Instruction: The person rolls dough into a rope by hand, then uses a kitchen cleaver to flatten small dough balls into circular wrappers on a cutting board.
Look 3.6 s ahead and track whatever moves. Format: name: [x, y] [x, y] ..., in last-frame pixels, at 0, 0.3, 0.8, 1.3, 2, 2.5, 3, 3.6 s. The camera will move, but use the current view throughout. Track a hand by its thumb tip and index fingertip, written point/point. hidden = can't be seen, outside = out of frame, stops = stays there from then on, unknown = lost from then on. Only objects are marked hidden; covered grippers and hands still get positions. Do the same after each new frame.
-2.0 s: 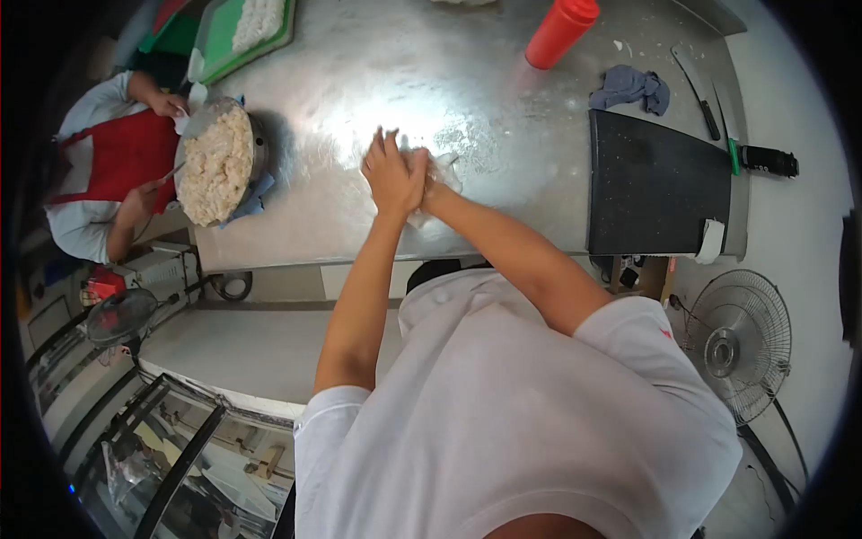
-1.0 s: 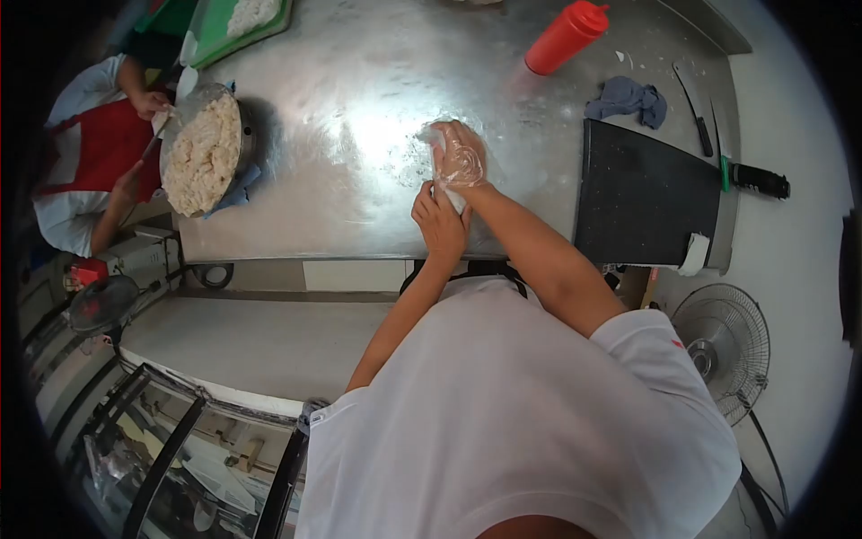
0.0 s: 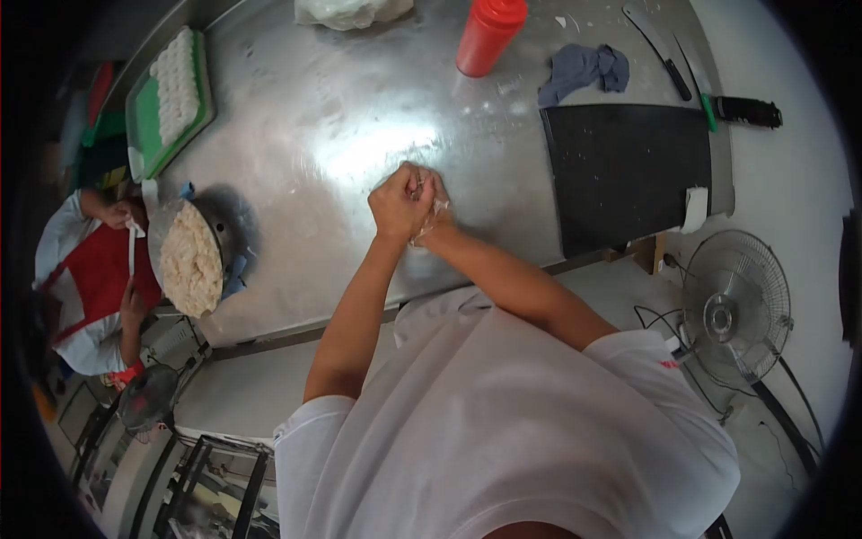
clear plastic bag: [434, 209] [421, 186] [431, 216] [400, 187] [417, 220] [415, 201] [427, 238] [429, 242]
left hand: [430, 182]/[413, 190] [409, 157]/[396, 166] [424, 206]/[412, 203] [410, 187]/[392, 169] [407, 212]/[400, 198] [400, 194]/[396, 185] [430, 234]/[417, 213] [408, 221]/[383, 202]
right hand: [385, 217]/[388, 195] [378, 196]/[376, 173] [388, 227]/[388, 207] [364, 204]/[361, 184] [389, 240]/[382, 218] [378, 228]/[373, 206] [388, 253]/[386, 234] [403, 254]/[403, 238]

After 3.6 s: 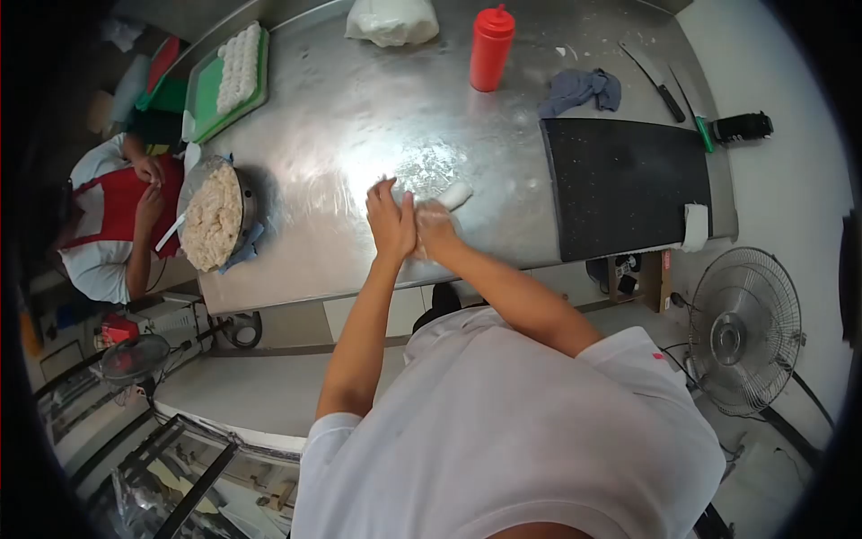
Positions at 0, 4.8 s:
white dough rope: [439, 208] [443, 187]
clear plastic bag: [434, 229] [445, 199]
left hand: [415, 196]/[396, 179] [450, 191]/[435, 168]
right hand: [408, 236]/[410, 223] [408, 209]/[409, 196]

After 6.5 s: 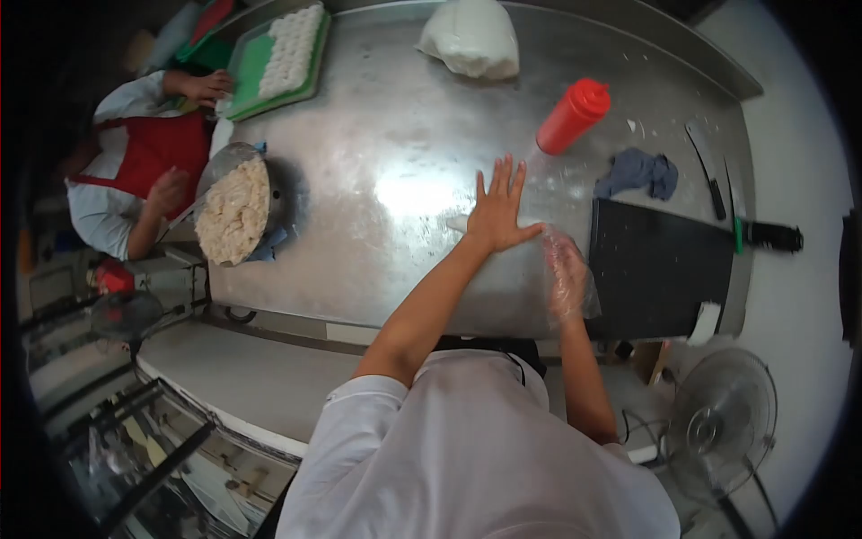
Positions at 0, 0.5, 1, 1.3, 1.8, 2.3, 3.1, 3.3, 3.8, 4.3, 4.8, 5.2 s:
white dough rope: [485, 225] [500, 234] [500, 234] [500, 234] [500, 250] [510, 254] [506, 254] [496, 280] [456, 261] [464, 276] [474, 273] [470, 255]
red squeeze bottle: [572, 117] [572, 117] [570, 101] [584, 53] [516, 81] stops
clear plastic bag: [567, 274] [573, 192] [511, 116] [496, 102] [516, 112] stops
left hand: [541, 228]/[519, 165] [520, 166]/[524, 165] [476, 124]/[482, 134] [478, 122]/[481, 130] [521, 252]/[499, 210] [508, 256]/[504, 215] [501, 262]/[491, 214] [470, 279]/[476, 261] [474, 266]/[462, 223] [477, 300]/[446, 247] [453, 284]/[412, 246] [436, 258]/[395, 219]
right hand: [554, 249]/[553, 235] [565, 196]/[548, 175] [561, 113]/[590, 90] [562, 63]/[594, 41] [487, 147]/[529, 117] [461, 239]/[495, 199] [496, 258]/[526, 221] [491, 313]/[517, 276] [453, 278]/[478, 236] [480, 292]/[504, 251] [507, 283]/[531, 242] [513, 255]/[535, 213]

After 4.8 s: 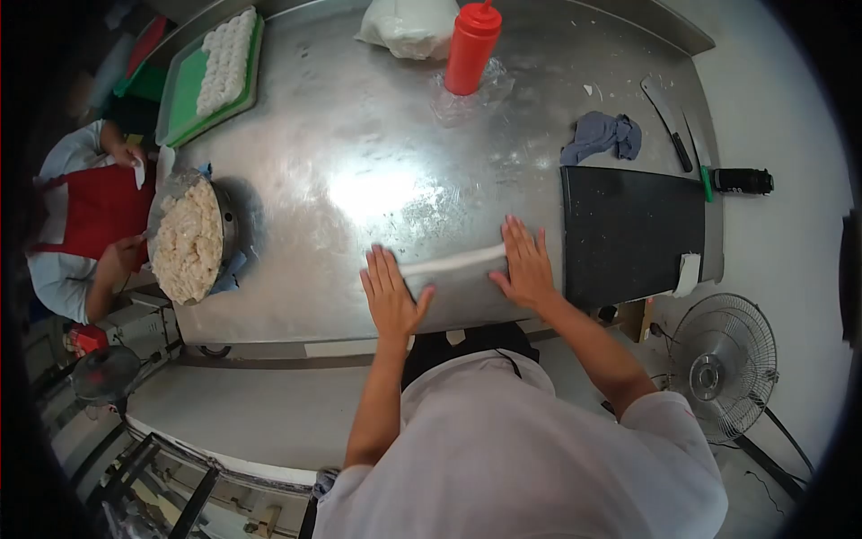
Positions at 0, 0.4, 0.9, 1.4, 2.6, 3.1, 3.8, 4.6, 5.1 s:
white dough rope: [451, 263] [444, 244] [438, 227] [434, 234] [437, 227] [475, 270] [603, 163] stops
green-handled cleaver: [699, 160] [699, 160] [699, 160] [699, 160] [699, 160] [699, 160] [689, 156] [622, 224] [599, 228]
left hand: [431, 278]/[381, 246] [410, 254]/[359, 220] [424, 236]/[385, 185] [396, 220]/[350, 179] [377, 207]/[333, 173] [379, 303]/[376, 288] [581, 241]/[581, 225] [577, 236]/[580, 228] [576, 231]/[576, 218]
right hand: [487, 268]/[505, 221] [489, 237]/[506, 190] [382, 209]/[405, 165] [421, 222]/[443, 175] [486, 222]/[512, 178] [538, 259]/[535, 248] [691, 173]/[699, 169] [649, 260]/[648, 262] [619, 266]/[622, 269]

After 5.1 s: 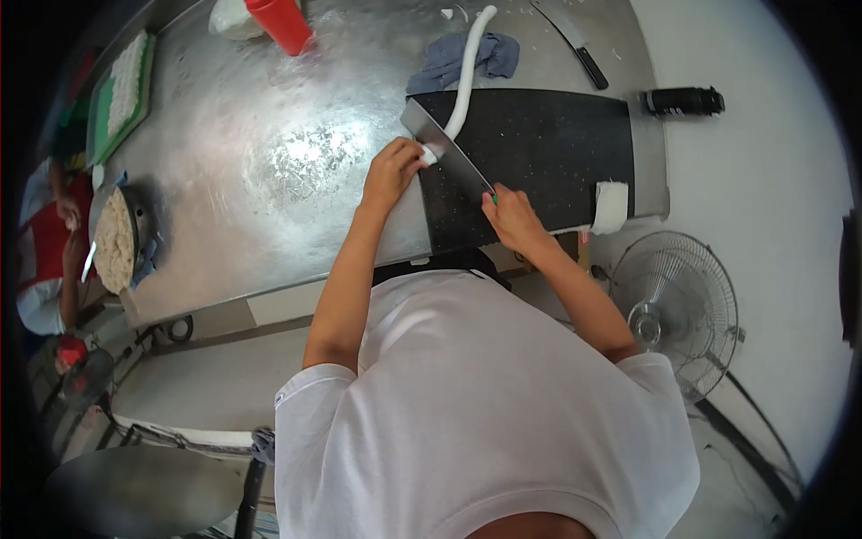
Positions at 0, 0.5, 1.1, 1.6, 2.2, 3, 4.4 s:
green-handled cleaver: [453, 155] [552, 232] [579, 279] [605, 225] [617, 254] [492, 231] [523, 220]
small piece of white dough: hidden [503, 204] [510, 228] hidden hidden hidden [523, 234]
left hand: [424, 163]/[421, 149] [485, 200]/[495, 191] [490, 216]/[508, 197] [535, 244]/[553, 194] [544, 228]/[554, 197] [507, 233]/[537, 192] [528, 231]/[571, 207]
right hand: [483, 196]/[494, 200] [527, 276]/[513, 281] [563, 310]/[548, 308] [600, 242]/[581, 250] [606, 264]/[586, 276] [480, 262]/[503, 254] [487, 259]/[517, 247]

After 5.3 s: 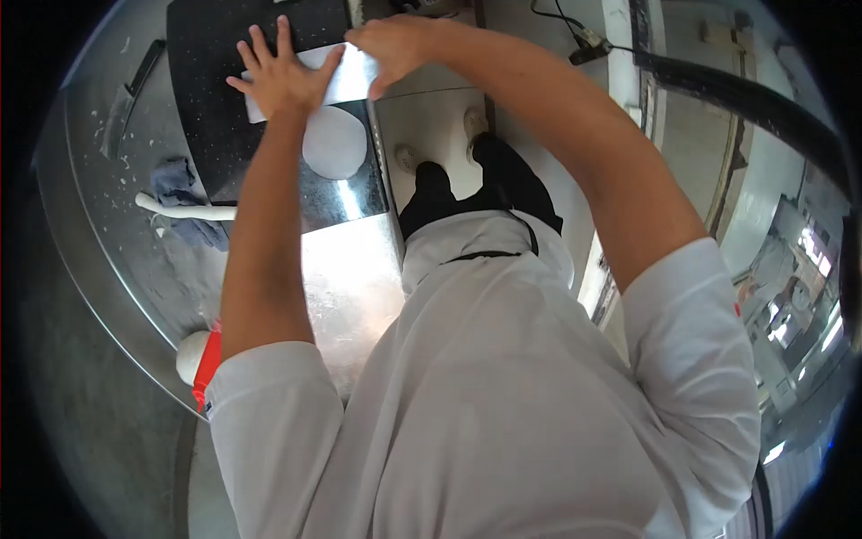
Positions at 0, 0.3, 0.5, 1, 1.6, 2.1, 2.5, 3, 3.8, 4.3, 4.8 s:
white dough rope: [209, 213] [209, 213] [209, 213] [209, 213] [209, 213] [209, 213] [209, 213] [209, 213] [199, 219] [189, 227] [189, 227]
green-handled cleaver: [333, 75] [352, 92] [329, 86] [304, 30] [365, 202] [362, 139] [330, 63] [280, 112] [303, 180] [267, 211] [262, 178]
small piece of white dough: [334, 143] [334, 143] [334, 143] [334, 143] [327, 157] [200, 36] [192, 11] stops
small piece of white dough: hidden hidden hidden hidden hidden hidden hidden hidden hidden [269, 228] [272, 261]
left hand: [350, 57]/[289, 18] [373, 70]/[315, 23] [346, 67]/[294, 20] [305, 53]/[283, 8] [310, 153]/[307, 140] [209, 35]/[200, 29] [189, 28]/[174, 42] [255, 251]/[243, 249] [282, 235]/[269, 238] [276, 230]/[269, 238] [274, 251]/[268, 257]
right hand: [380, 104]/[362, 52] [402, 118]/[389, 69] [378, 120]/[363, 70] [332, 57]/[324, 31] [411, 221]/[406, 193] [420, 155]/[414, 127] [391, 61]/[385, 41] [320, 75]/[307, 64] [349, 179]/[331, 149] [303, 178]/[286, 172] [318, 174]/[303, 145]

